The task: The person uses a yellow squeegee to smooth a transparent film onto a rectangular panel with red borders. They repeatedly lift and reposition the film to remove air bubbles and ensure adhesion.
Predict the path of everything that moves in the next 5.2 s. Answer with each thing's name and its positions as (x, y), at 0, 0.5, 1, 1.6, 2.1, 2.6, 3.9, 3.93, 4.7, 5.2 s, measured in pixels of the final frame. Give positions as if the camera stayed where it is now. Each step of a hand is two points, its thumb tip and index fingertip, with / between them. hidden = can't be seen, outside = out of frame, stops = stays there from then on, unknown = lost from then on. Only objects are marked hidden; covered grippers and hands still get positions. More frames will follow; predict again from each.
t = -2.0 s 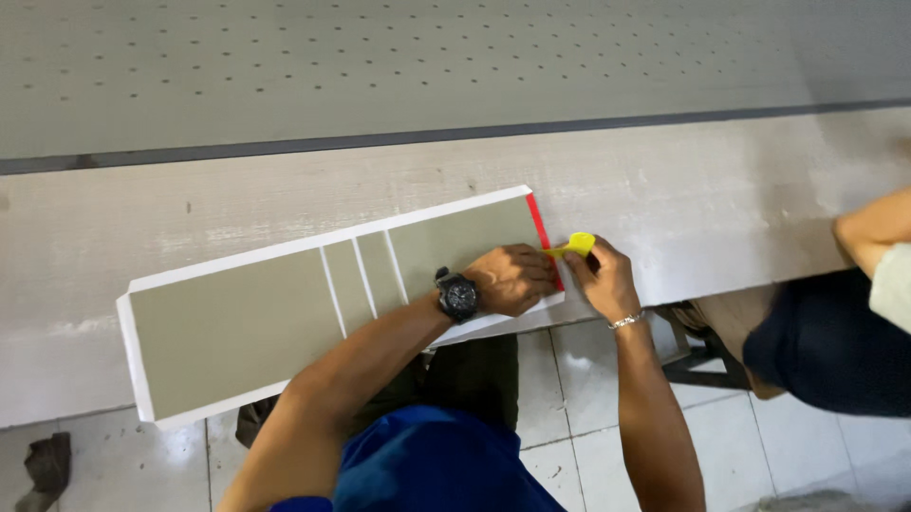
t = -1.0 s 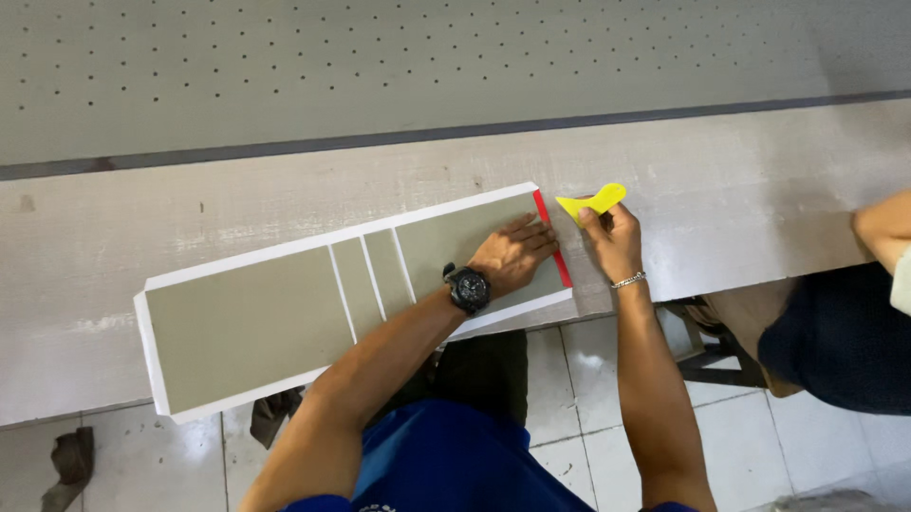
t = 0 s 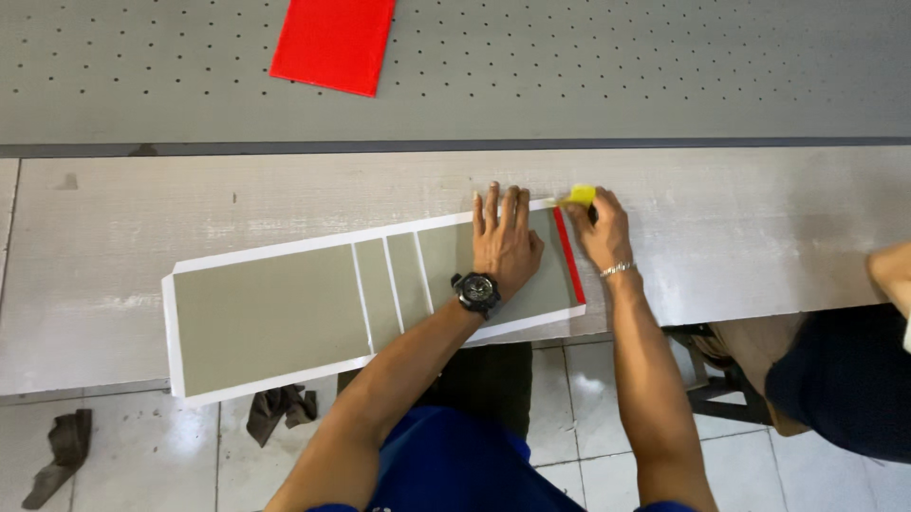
yellow plastic squeegee: (579, 196) (612, 300) (610, 197) (574, 178) (576, 203) (552, 219) (520, 233) (533, 227) (641, 221) (480, 232)
grey panel with red borders: (374, 299) (374, 299) (374, 299) (374, 299) (386, 279) (382, 282) (383, 281) (389, 281) (450, 277) (455, 278)
left hand: (529, 236)/(524, 192) (505, 259)/(466, 206) (507, 268)/(467, 206) (511, 268)/(479, 219) (526, 264)/(502, 229) (502, 281)/(498, 227) (434, 269)/(415, 219) (442, 269)/(424, 220) (484, 280)/(478, 230) (478, 274)/(476, 240)
right hand: (561, 203)/(572, 202) (600, 307)/(605, 304) (599, 209)/(612, 204) (567, 193)/(572, 183) (567, 216)/(565, 210) (555, 224)/(540, 214) (512, 241)/(510, 233) (520, 233)/(516, 223) (634, 223)/(635, 213) (478, 239)/(482, 231)

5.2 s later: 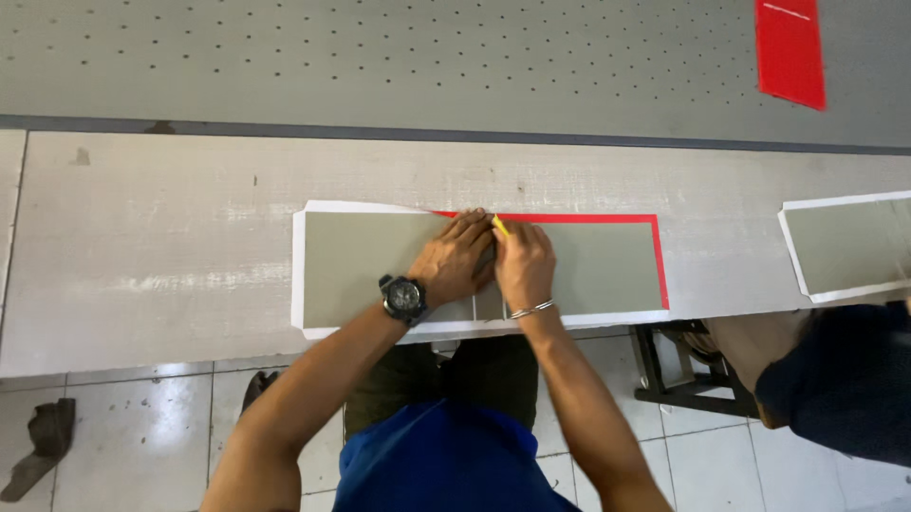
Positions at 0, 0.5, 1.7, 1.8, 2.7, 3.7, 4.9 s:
yellow plastic squeegee: (500, 225) (620, 228) (606, 206) (532, 217) (462, 252) (429, 230) (594, 246)
grey panel with red borders: (480, 269) (513, 269) (544, 267) (542, 270) (543, 269) (550, 271) (566, 275)
grey panel with white flaps: hidden (27, 32) (27, 32) (27, 32) (27, 32) (27, 32) (281, 48)
left hand: (498, 266)/(497, 232) (486, 259)/(470, 205) (497, 279)/(493, 227) (499, 280)/(495, 227) (441, 259)/(427, 219) (430, 281)/(397, 248) (264, 97)/(243, 85)
right hand: (497, 232)/(502, 223) (615, 222)/(615, 224) (605, 218)/(603, 212) (536, 229)/(533, 224) (471, 260)/(452, 252) (420, 228)/(431, 233) (590, 243)/(587, 239)

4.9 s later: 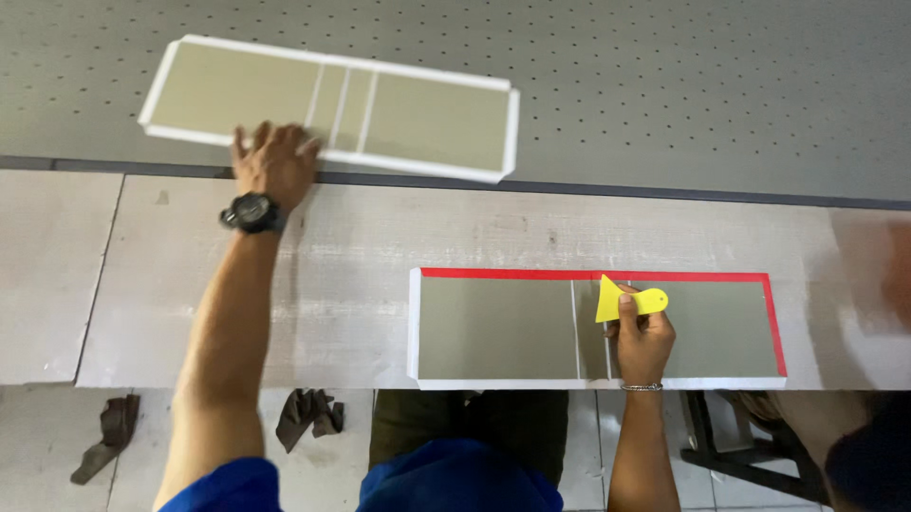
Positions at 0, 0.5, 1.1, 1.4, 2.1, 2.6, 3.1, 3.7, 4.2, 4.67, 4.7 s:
yellow plastic squeegee: (628, 300) (624, 305) (605, 288) (480, 269) (787, 322) (784, 409) (752, 408) (775, 416) (722, 373) (715, 371) (714, 369)
grey panel with red borders: (596, 327) (596, 327) (596, 327) (596, 327) (587, 326) (580, 339) (527, 286) (512, 338) (486, 335) stops
grey panel with white flaps: (332, 108) (100, 245) (270, 265) stops
left hand: (320, 142)/(303, 131) (122, 243)/(59, 257) (380, 279)/(364, 243) (478, 331)/(462, 270) (613, 337)/(599, 265) (602, 325)/(576, 260) (497, 276)/(500, 285) (526, 416)/(534, 404) (656, 314)/(696, 289) (664, 319)/(698, 304) (664, 320)/(696, 304)
right hand: (624, 297)/(621, 291) (623, 299)/(617, 292) (600, 286)/(598, 277) (474, 276)/(482, 263) (786, 317)/(801, 328) (786, 403)/(786, 407) (756, 402)/(746, 406) (781, 411)/(777, 410) (718, 367)/(720, 364) stops

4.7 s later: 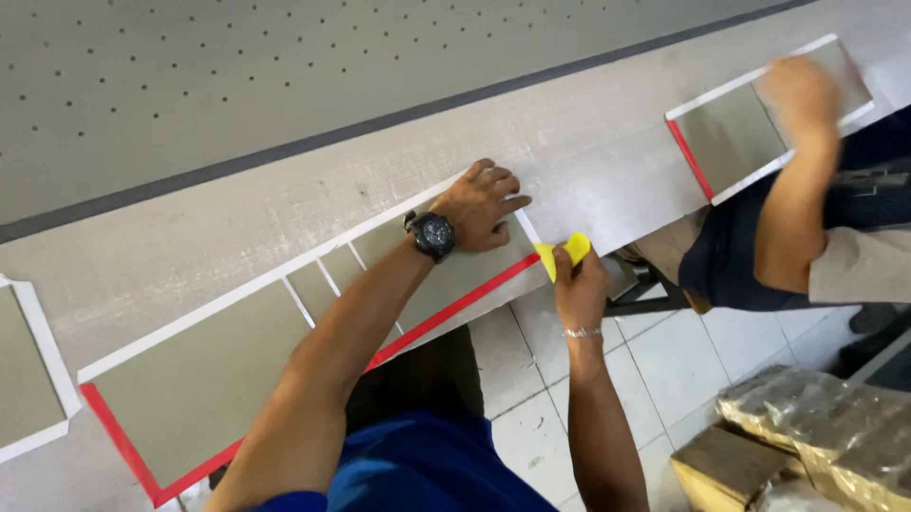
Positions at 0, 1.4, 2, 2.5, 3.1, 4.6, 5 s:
yellow plastic squeegee: (561, 255) (541, 180) (528, 277) (575, 273) (531, 192) (475, 211) (495, 215)
grey panel with red borders: (320, 321) (327, 316) (311, 309) (311, 311) (292, 324) (287, 310) (278, 310)
left hand: (504, 228)/(525, 201) (466, 155)/(483, 145) (486, 177)/(491, 176) (424, 200)/(418, 163) (408, 257)/(352, 219) (403, 252)/(376, 226) (402, 265)/(374, 226)
right hand: (559, 249)/(567, 248) (530, 183)/(529, 173) (531, 275)/(517, 273) (564, 272)/(561, 260) (525, 190)/(529, 182) (488, 219)/(475, 209) (498, 221)/(487, 221)

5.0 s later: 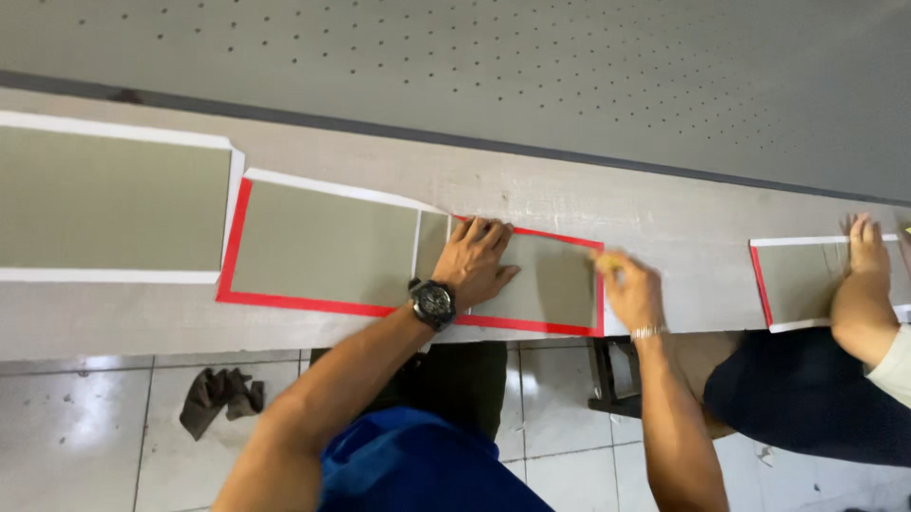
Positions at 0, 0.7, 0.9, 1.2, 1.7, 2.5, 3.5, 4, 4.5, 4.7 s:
yellow plastic squeegee: (605, 262) (524, 253) (558, 279) (561, 237) (585, 262) (533, 275) (606, 271) (526, 245) (640, 245) (623, 240)
grey panel with red borders: (424, 260) (426, 263) (426, 263) (423, 266) (429, 264) (485, 283) (488, 284) (546, 284) stops
left hand: (516, 270)/(509, 230) (504, 261)/(503, 235) (501, 258)/(502, 236) (498, 257)/(505, 232) (440, 255)/(437, 195) (505, 270)/(504, 238) (448, 268)/(430, 210) (513, 270)/(502, 233) (491, 291)/(493, 241) (490, 290)/(489, 245)
right hand: (604, 268)/(597, 263) (527, 257)/(523, 250) (557, 278)/(554, 272) (561, 246)/(559, 235) (586, 258)/(587, 253) (538, 283)/(527, 275) (607, 269)/(605, 263) (533, 249)/(522, 238) (634, 247)/(637, 242) (617, 246)/(626, 243)

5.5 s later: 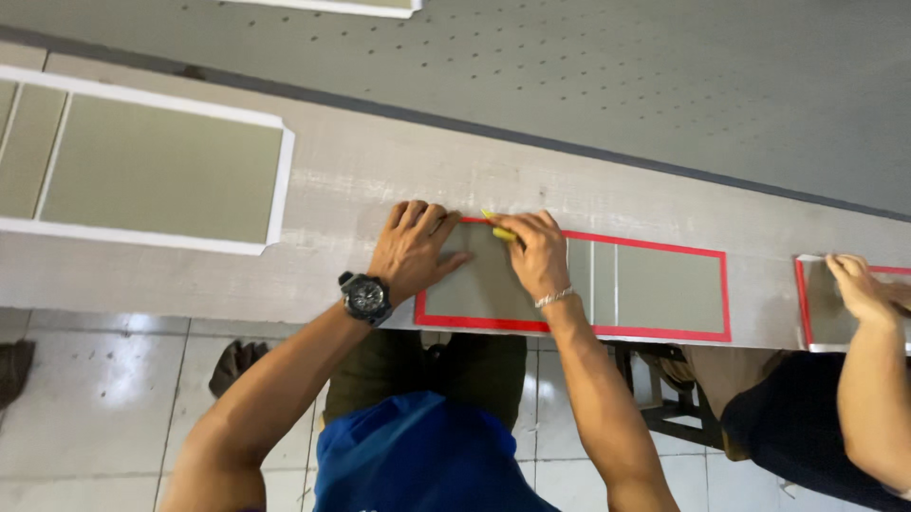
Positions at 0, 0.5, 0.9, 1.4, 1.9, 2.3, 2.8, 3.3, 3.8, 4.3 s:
yellow plastic squeegee: (500, 228) (472, 231) (479, 212) (648, 235) (755, 315) (595, 322) (607, 281) (724, 298) (698, 150) outside
grey panel with red borders: (576, 280) (579, 278) (577, 279) (581, 285) (581, 285) (581, 285) (581, 285) (569, 282) (599, 112) outside
grey panel with white flaps: (43, 152) (43, 152) (43, 152) (43, 152) (43, 152) (43, 152) (43, 152) (43, 152) (5, 144) (282, 239)
left hand: (467, 258)/(458, 217) (454, 272)/(452, 225) (452, 270)/(433, 233) (452, 270)/(439, 218) (459, 265)/(443, 215) (457, 264)/(442, 217) (447, 266)/(439, 219) (426, 248)/(417, 207) (127, 162)/(67, 137) (378, 269)/(352, 232)
right hand: (505, 234)/(494, 225) (483, 235)/(467, 224) (472, 210)/(477, 206) (649, 238)/(659, 236) (751, 310)/(760, 323) (588, 328)/(610, 322) (598, 289)/(608, 284) (719, 297)/(720, 307) unknown

